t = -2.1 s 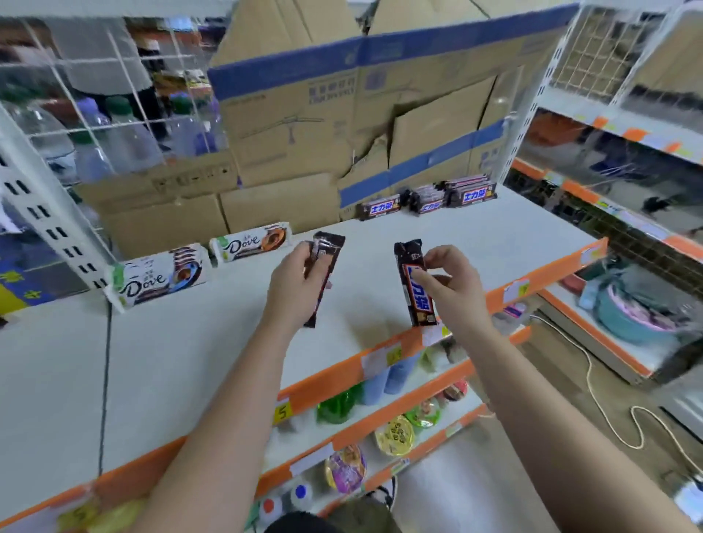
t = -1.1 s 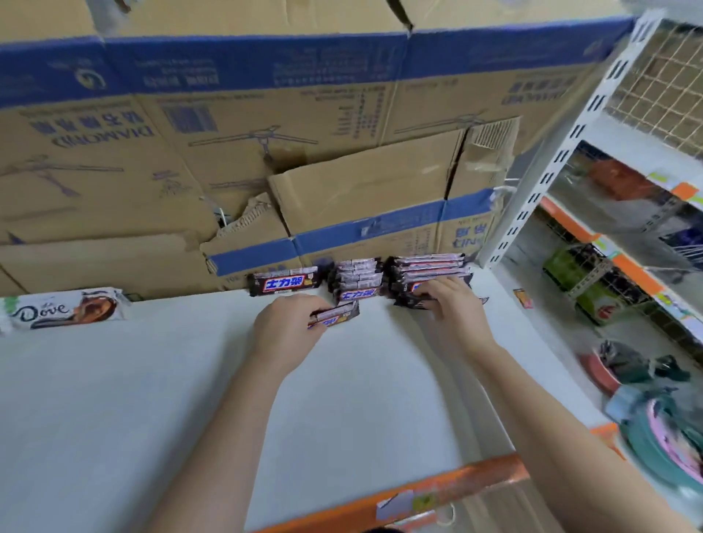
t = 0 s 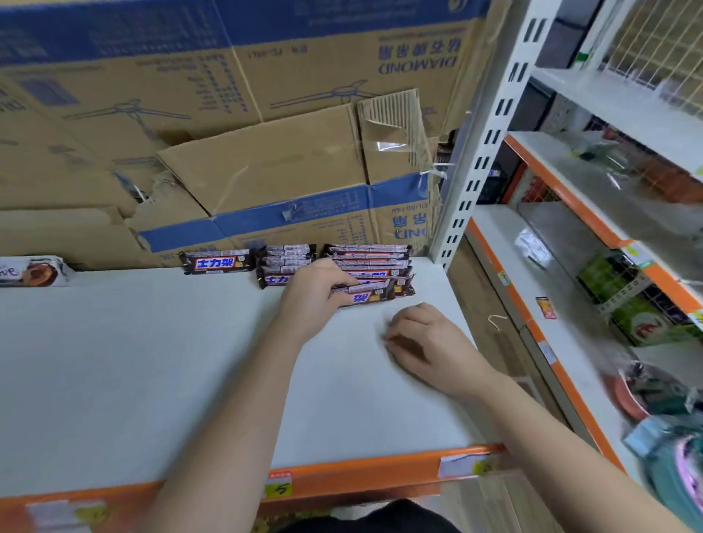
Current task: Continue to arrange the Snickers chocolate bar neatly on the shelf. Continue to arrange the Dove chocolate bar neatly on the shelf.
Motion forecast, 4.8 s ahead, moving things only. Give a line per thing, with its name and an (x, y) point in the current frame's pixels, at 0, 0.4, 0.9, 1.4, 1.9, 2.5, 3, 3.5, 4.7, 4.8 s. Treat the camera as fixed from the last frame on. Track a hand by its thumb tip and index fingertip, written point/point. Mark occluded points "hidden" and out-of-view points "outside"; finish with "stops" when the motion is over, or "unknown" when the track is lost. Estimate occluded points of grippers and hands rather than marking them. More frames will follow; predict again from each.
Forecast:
Snickers bar: (369, 292) (378, 293) (386, 293) stops
left hand: (350, 299)/(352, 282) (374, 293)/(374, 284) (280, 289)/(284, 290) outside outside outside outside outside outside outside
right hand: (391, 344)/(388, 338) (395, 345)/(391, 339) (339, 322)/(332, 314) outside outside outside outside outside outside outside

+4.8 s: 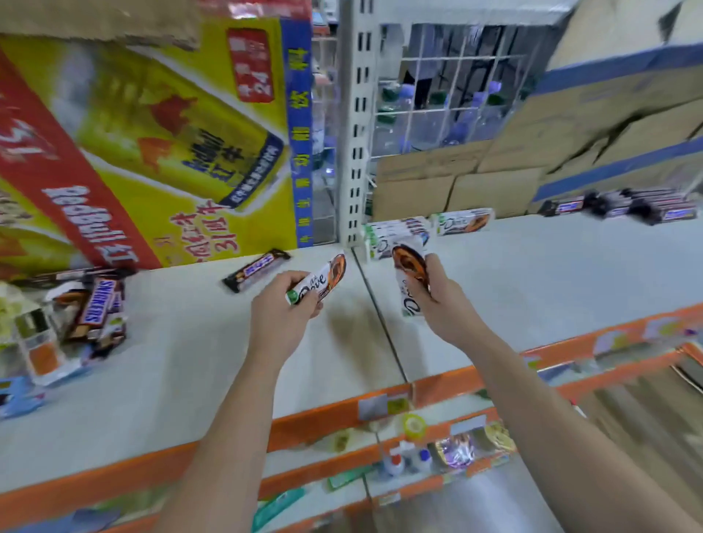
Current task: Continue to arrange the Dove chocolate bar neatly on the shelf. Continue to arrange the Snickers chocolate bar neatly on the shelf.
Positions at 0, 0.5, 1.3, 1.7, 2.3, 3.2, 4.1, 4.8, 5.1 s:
white and brown Dove bar: (411, 277) (493, 270) (537, 228) (504, 226) (461, 224) (476, 219) hidden hidden hidden
white and brown Dove bar: (317, 281) (404, 253) (450, 240) (463, 262) (455, 267) (474, 231) (468, 229) stops
Snickers bar: (256, 269) (256, 269) (256, 269) (256, 269) (256, 269) (256, 269) (256, 269) (260, 270) (256, 285)
left hand: (310, 295)/(312, 282) (394, 263)/(398, 252) (440, 247)/(446, 235) (449, 267)/(450, 257) (441, 275)/(440, 265) (469, 228)/(462, 225) (385, 270)/(380, 265) (129, 349)/(123, 336) (114, 314)/(96, 301)
right hand: (409, 281)/(422, 283) (493, 267)/(493, 243) (537, 228)/(549, 211) (509, 228)/(488, 218) (463, 225)/(458, 220) (526, 265)/(518, 257) (440, 264)/(432, 258) (267, 281)/(241, 263) (250, 298)/(243, 275)

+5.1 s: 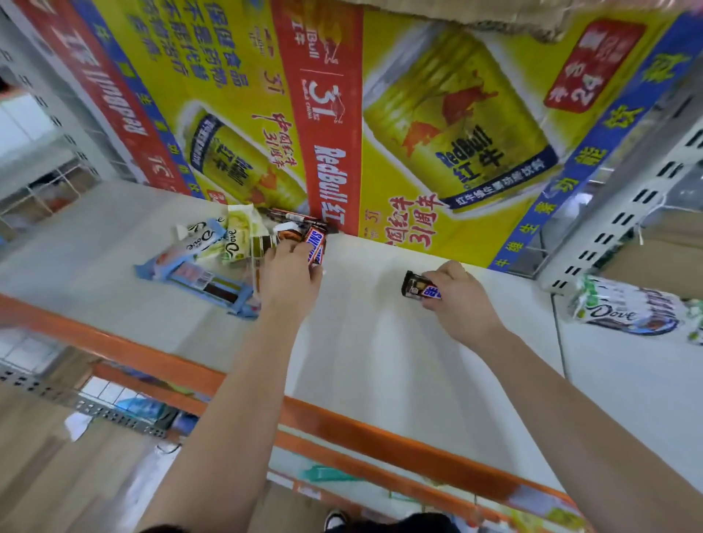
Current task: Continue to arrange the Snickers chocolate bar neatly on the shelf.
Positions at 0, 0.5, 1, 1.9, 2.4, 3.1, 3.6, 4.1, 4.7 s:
Snickers bar: (433, 289) (500, 318) outside outside outside outside outside outside outside
Snickers bar: (313, 246) (413, 268) (668, 382) outside outside outside outside outside outside
left hand: (316, 264)/(306, 247) (400, 279)/(405, 267) (674, 390)/(667, 379) outside outside outside outside outside outside
right hand: (424, 300)/(425, 273) (493, 332)/(493, 309) outside outside outside outside outside outside outside

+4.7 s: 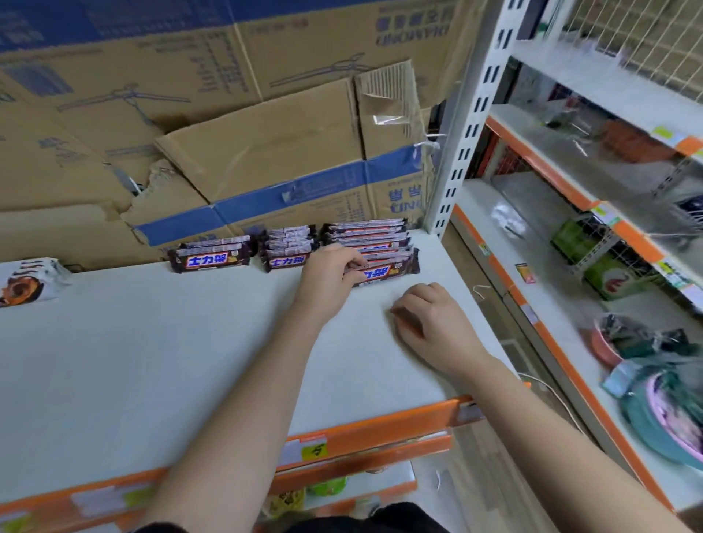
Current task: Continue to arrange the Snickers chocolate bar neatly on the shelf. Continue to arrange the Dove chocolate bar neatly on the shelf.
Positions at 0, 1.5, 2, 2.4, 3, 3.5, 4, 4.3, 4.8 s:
left hand: (360, 278)/(362, 267) outside outside outside outside outside outside outside outside
right hand: (400, 318)/(397, 313) outside outside outside outside outside outside outside outside

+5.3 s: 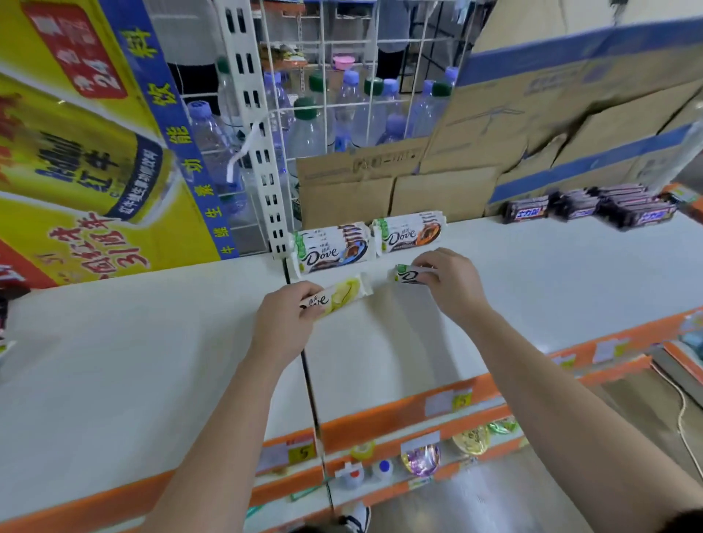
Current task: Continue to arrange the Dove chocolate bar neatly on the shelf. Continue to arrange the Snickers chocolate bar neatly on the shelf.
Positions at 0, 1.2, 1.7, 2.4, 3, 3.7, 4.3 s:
yellow Dove bar: (335, 296) (483, 219) (472, 217) stops
white and brown Dove bar: (423, 274) (410, 237) stops
left hand: (320, 305)/(325, 294) (481, 226)/(481, 218) (468, 214)/(469, 212) (463, 213)/(465, 215) (442, 226)/(439, 223) (132, 399)/(132, 384) outside
right hand: (424, 276)/(413, 270) (523, 251)/(512, 250) (525, 256)/(515, 255) (527, 253)/(515, 253) (494, 252)/(483, 251) (228, 358)/(214, 355) (25, 400)/(22, 394)

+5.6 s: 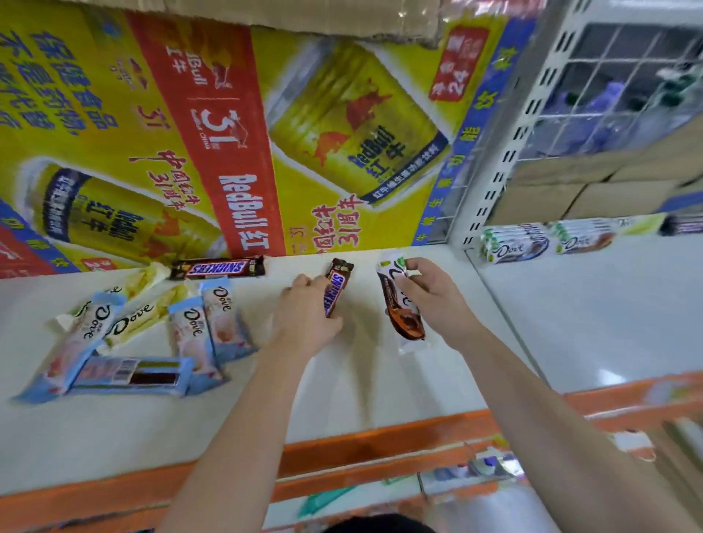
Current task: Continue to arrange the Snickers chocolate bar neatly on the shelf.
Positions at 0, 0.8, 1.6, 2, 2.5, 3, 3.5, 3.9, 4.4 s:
Snickers bar: (334, 289) (597, 307) (605, 255) (607, 260) outside outside outside outside outside
white and brown Dove bar: (401, 302) (661, 323) (593, 249) (588, 249) (574, 247) stops
left hand: (336, 314)/(326, 281) (559, 318)/(542, 282) (562, 229)/(561, 233) (577, 249)/(574, 235) outside outside outside outside outside
right hand: (395, 275)/(395, 273) (650, 316)/(642, 298) (602, 252)/(594, 243) (604, 248)/(616, 239) outside outside outside outside outside

